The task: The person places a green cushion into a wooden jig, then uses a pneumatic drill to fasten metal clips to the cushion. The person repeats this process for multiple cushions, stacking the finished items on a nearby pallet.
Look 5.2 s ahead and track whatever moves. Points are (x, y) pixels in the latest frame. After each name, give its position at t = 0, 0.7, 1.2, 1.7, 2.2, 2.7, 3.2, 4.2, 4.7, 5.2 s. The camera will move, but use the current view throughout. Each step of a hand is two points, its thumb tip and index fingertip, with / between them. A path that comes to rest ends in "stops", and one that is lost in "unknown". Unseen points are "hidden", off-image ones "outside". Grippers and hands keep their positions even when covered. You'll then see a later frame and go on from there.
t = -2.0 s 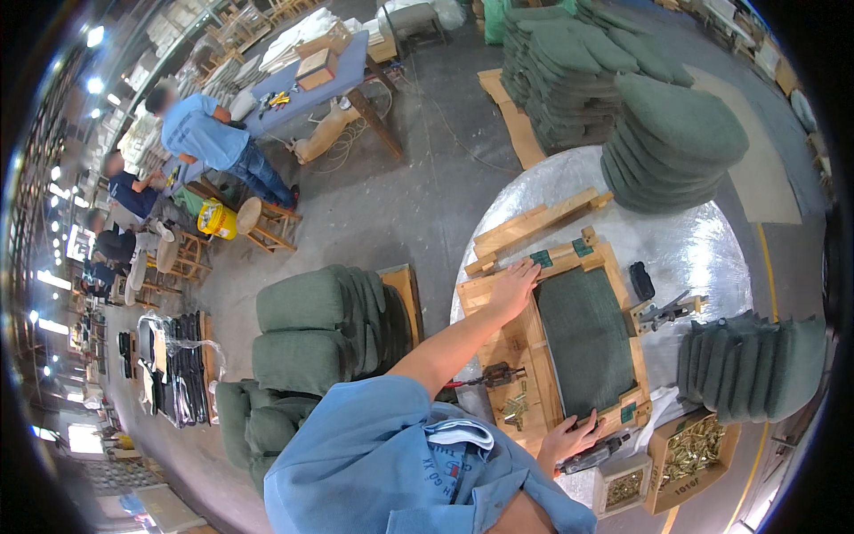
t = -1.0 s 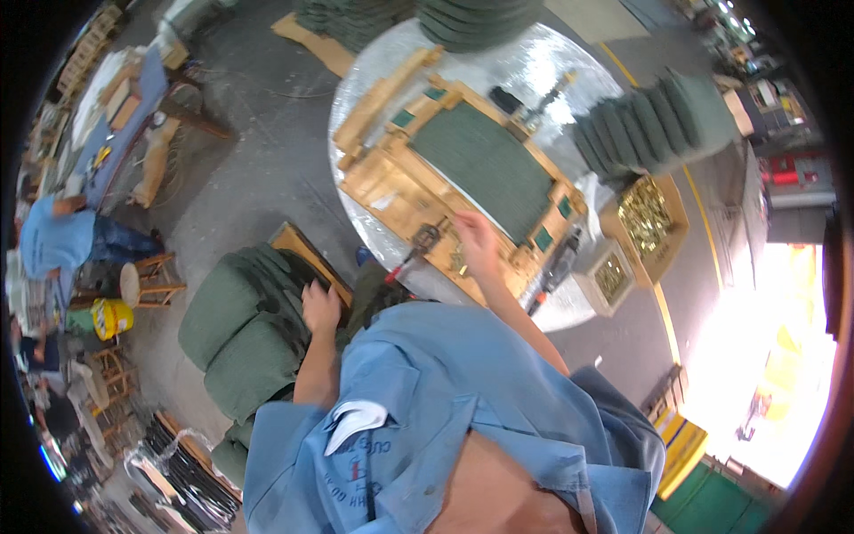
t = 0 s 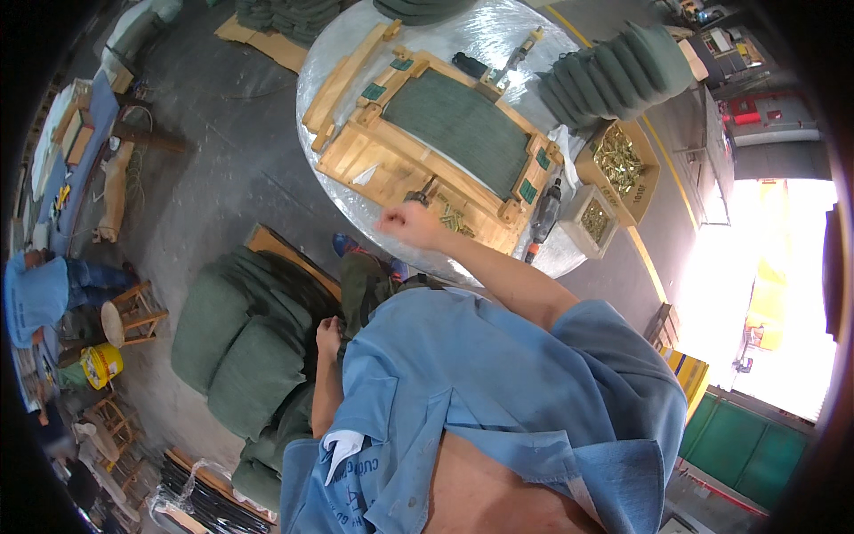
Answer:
left hand: (335, 315)/(337, 318) (338, 311)/(336, 313) (320, 234)/(317, 234) (441, 253)/(436, 247) (449, 222)/(445, 218) (461, 163)/(462, 160) (459, 83)/(455, 77) (448, 91)/(447, 75) stops
right hand: (378, 225)/(385, 227) (383, 194)/(391, 192) (391, 190)/(392, 184) (419, 186)/(429, 190) (416, 175)/(424, 169) (426, 180)/(434, 170) (519, 126)/(524, 131) (517, 159)/(542, 148) (534, 133)/(536, 135) (524, 136)/(532, 147)

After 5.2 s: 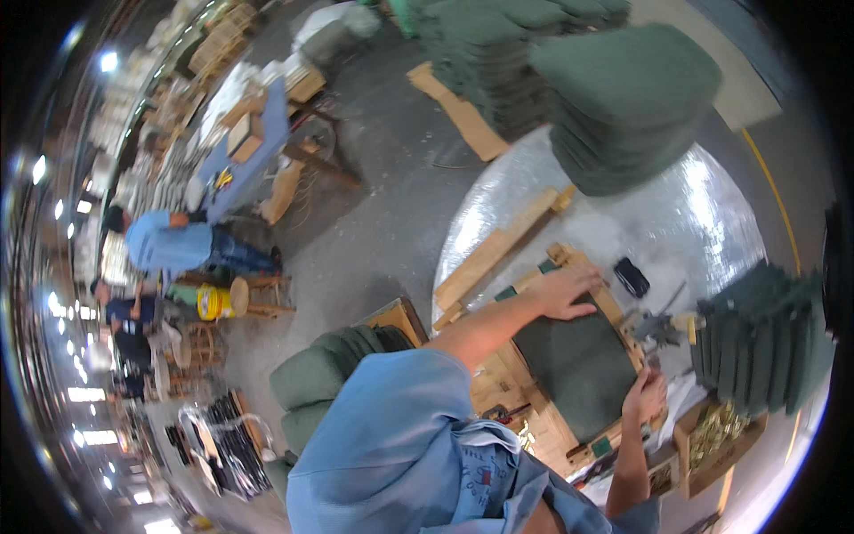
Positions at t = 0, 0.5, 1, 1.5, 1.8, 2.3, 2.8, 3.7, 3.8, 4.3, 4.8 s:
left hand: (592, 309)/(600, 281) (588, 328)/(590, 300) (528, 290)/(524, 270) (586, 285)/(590, 262) (589, 278)/(585, 262) (571, 273)/(571, 253) (583, 271)/(577, 257) (601, 279)/(605, 260) (591, 301)/(595, 286) (469, 373)/(470, 372) (530, 430)/(529, 430)
right hand: (648, 368)/(651, 378) (655, 358)/(664, 360) (615, 393)/(640, 387) (599, 397)/(631, 392) (624, 396)/(646, 390) (643, 368)/(645, 371) (647, 368)/(648, 370) (524, 462)/(535, 456) (523, 464)/(537, 458) (535, 451)/(542, 453) (524, 441)/(532, 443)

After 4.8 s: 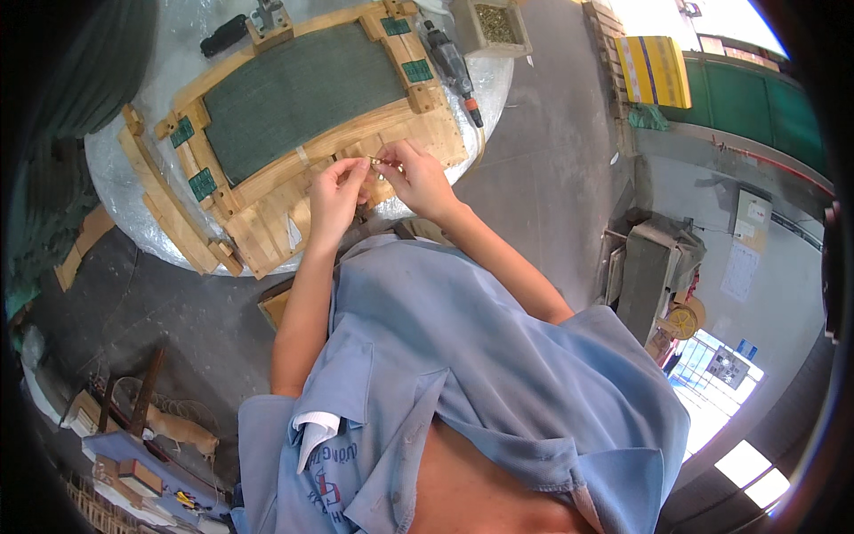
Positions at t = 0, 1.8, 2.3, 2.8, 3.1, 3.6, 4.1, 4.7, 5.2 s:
grey pneumatic drill: (452, 68) (452, 68) (452, 68) (452, 68) (440, 60) (454, 103) (354, 223) (447, 164) (534, 49)
small brass metal clip: (372, 160) (210, 146) (195, 153) (186, 165) hidden hidden hidden hidden hidden
left hand: (364, 162)/(370, 163) (216, 148)/(207, 151) (207, 144)/(177, 159) (191, 147)/(176, 164) (211, 178)/(197, 182) (302, 169)/(297, 167) (311, 215)/(323, 213) (383, 185)/(405, 170) (420, 187)/(414, 183)
right hand: (382, 170)/(386, 160) (387, 56)/(397, 58) (383, 51)/(392, 53) (427, 44)/(429, 44) (442, 79)/(459, 57) (448, 124)/(458, 101) (365, 230)/(349, 188) (444, 201)/(409, 144) (532, 43)/(532, 23)

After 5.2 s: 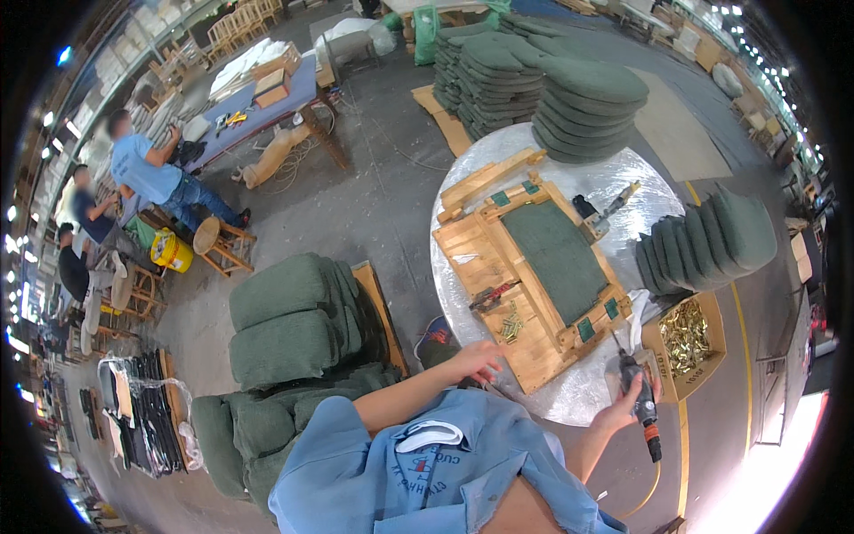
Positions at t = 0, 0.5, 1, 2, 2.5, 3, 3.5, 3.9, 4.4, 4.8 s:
grey pneumatic drill: (638, 388) (648, 415) (645, 415) (640, 434) (613, 420) (644, 421) (642, 427) (631, 414) (622, 407) (624, 433)
left hand: (504, 348)/(501, 355) (429, 366)/(421, 375) (423, 360)/(415, 362) (548, 326)/(543, 338) (556, 287)/(546, 308) (523, 297)/(537, 301) (529, 312)/(528, 315) (573, 321)/(571, 331) (580, 314)/(578, 325) (591, 318)/(589, 326)
right hand: (641, 378)/(656, 379) (650, 394)/(662, 400) (645, 391)/(657, 401) (639, 412)/(654, 419) (606, 405)/(625, 400) (641, 396)/(654, 408) (642, 400)/(656, 411) (630, 399)/(646, 402) (622, 397)/(636, 395) (627, 423)/(638, 425)

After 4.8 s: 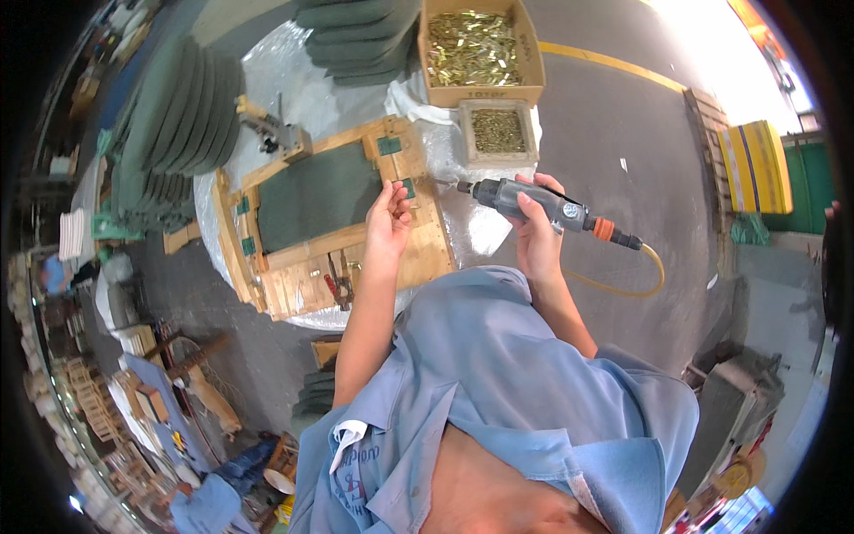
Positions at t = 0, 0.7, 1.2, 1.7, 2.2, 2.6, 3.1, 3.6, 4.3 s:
grey pneumatic drill: (536, 204) (553, 200) (500, 219) (497, 224) (492, 201) (468, 148) (440, 138) (423, 139) (376, 124)
left hand: (387, 182)/(396, 185) (387, 188)/(392, 185) (365, 193)/(371, 192) (364, 197)/(371, 200) (364, 194)/(377, 201) (362, 181)/(372, 187) (381, 190)/(382, 171) stops
right hand: (525, 197)/(538, 174) (526, 185)/(554, 169) (471, 220)/(493, 184) (469, 225)/(487, 191) (462, 203)/(481, 169) (435, 153)/(451, 124) (410, 150)/(420, 123) (395, 155)/(401, 129) (362, 145)/(366, 115)

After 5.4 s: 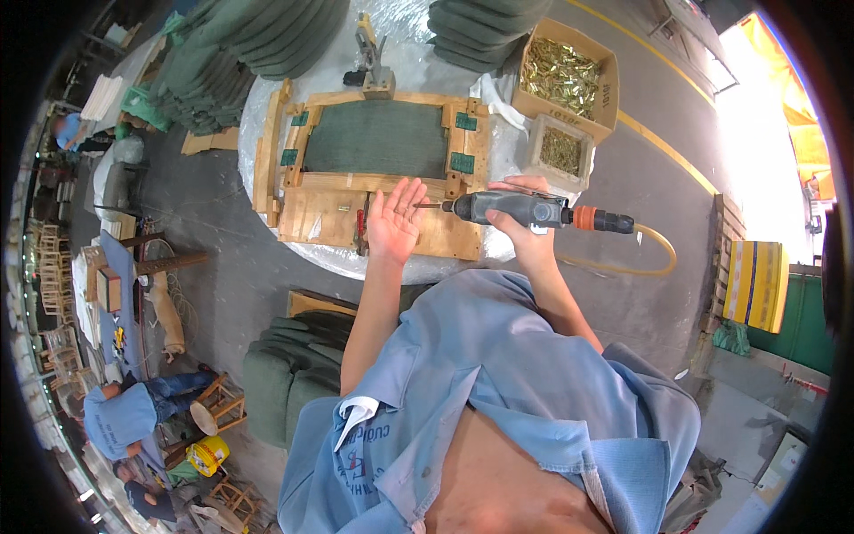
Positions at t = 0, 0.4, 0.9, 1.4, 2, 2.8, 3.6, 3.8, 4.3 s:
grey pneumatic drill: (520, 210) (522, 211) (516, 214) (526, 206) (534, 146) (496, 116) (463, 97) (496, 124) (488, 188)
left hand: (379, 192)/(406, 180) (397, 200)/(415, 196) (395, 219)/(397, 217) (406, 231)/(411, 232) (385, 164)/(392, 169) (406, 156)/(413, 165) (405, 155)/(415, 163) (371, 175)/(395, 169) (348, 197)/(382, 180)
right hand: (488, 215)/(511, 182) (490, 214)/(513, 184) (486, 222)/(506, 194) (518, 201)/(519, 188) (505, 142)/(524, 123) (471, 118)/(485, 100) (446, 113)/(453, 94) (469, 128)/(483, 105) (459, 198)/(473, 163)

